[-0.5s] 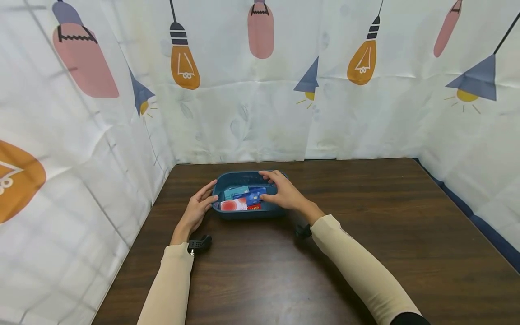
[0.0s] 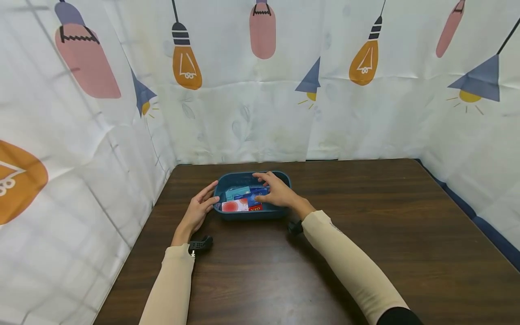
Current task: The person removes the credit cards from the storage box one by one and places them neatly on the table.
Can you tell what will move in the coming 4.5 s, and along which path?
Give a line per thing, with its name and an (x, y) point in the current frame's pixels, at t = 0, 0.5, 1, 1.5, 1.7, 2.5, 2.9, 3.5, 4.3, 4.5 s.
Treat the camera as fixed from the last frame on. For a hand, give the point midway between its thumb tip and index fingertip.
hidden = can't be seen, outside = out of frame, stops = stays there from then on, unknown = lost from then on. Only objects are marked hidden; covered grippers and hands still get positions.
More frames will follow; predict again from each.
blue VIP card: (256, 196) (256, 196) (256, 197) (254, 197) (254, 197) (251, 195) (250, 193) (250, 188) (260, 181) (265, 180)
right hand: (246, 187) (244, 193) (243, 197) (244, 201) (244, 201) (244, 195) (245, 191) (247, 185) (257, 178) (263, 177)

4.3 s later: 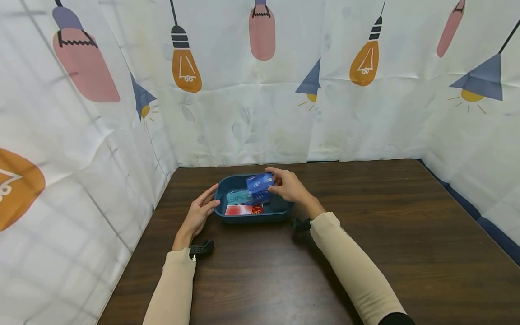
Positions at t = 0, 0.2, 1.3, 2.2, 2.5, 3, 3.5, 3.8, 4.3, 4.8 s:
blue VIP card: (261, 183) (266, 182) (300, 173) (311, 184) (311, 187) (311, 187) (311, 186) stops
right hand: (258, 180) (264, 179) (299, 171) (311, 181) (311, 184) (310, 185) (310, 184) stops

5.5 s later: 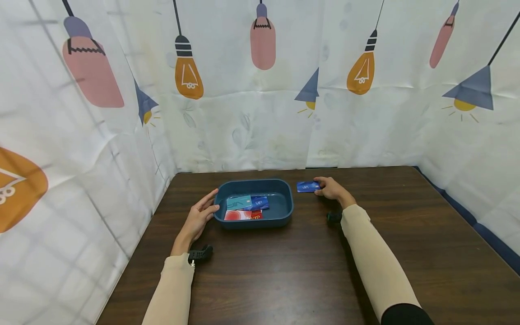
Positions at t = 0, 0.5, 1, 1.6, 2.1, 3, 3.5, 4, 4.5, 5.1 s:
right hand: (308, 186) (308, 186) (308, 184) (296, 178) (263, 185) (235, 211) (234, 216) (236, 216) stops

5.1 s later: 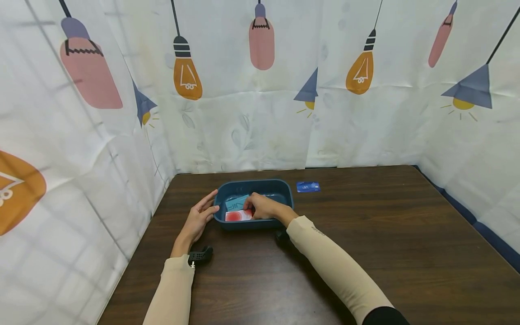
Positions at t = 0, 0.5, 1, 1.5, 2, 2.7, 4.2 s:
white card with red spot: (238, 216) (238, 214) (237, 211) (236, 210) (237, 207) (245, 201) (265, 192)
right hand: (239, 217) (236, 214) (235, 211) (234, 210) (233, 206) (242, 198) (264, 190)

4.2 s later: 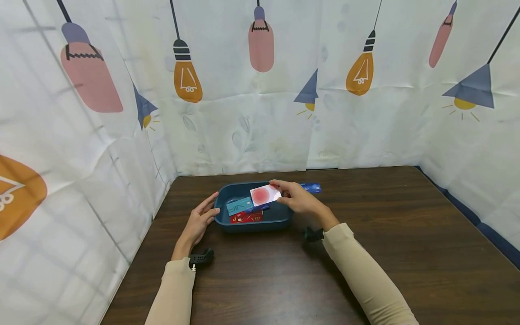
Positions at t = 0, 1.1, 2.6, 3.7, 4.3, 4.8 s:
white card with red spot: (266, 194) (280, 187) (303, 181) (317, 185) (324, 189) (330, 189)
right hand: (265, 192) (280, 185) (303, 180) (318, 185) (325, 189) (331, 189)

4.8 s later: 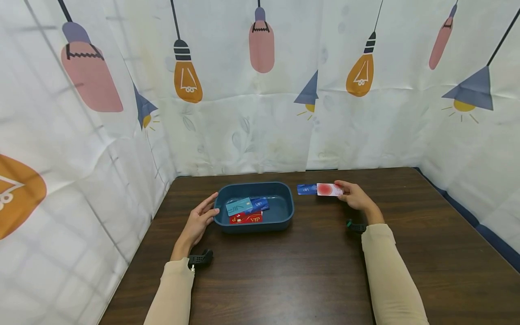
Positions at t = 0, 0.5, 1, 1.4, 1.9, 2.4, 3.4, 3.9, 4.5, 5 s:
right hand: (331, 190) (333, 191) (335, 191) (335, 190) (334, 189) (334, 187) (332, 189) (333, 189) (335, 186) (325, 181)

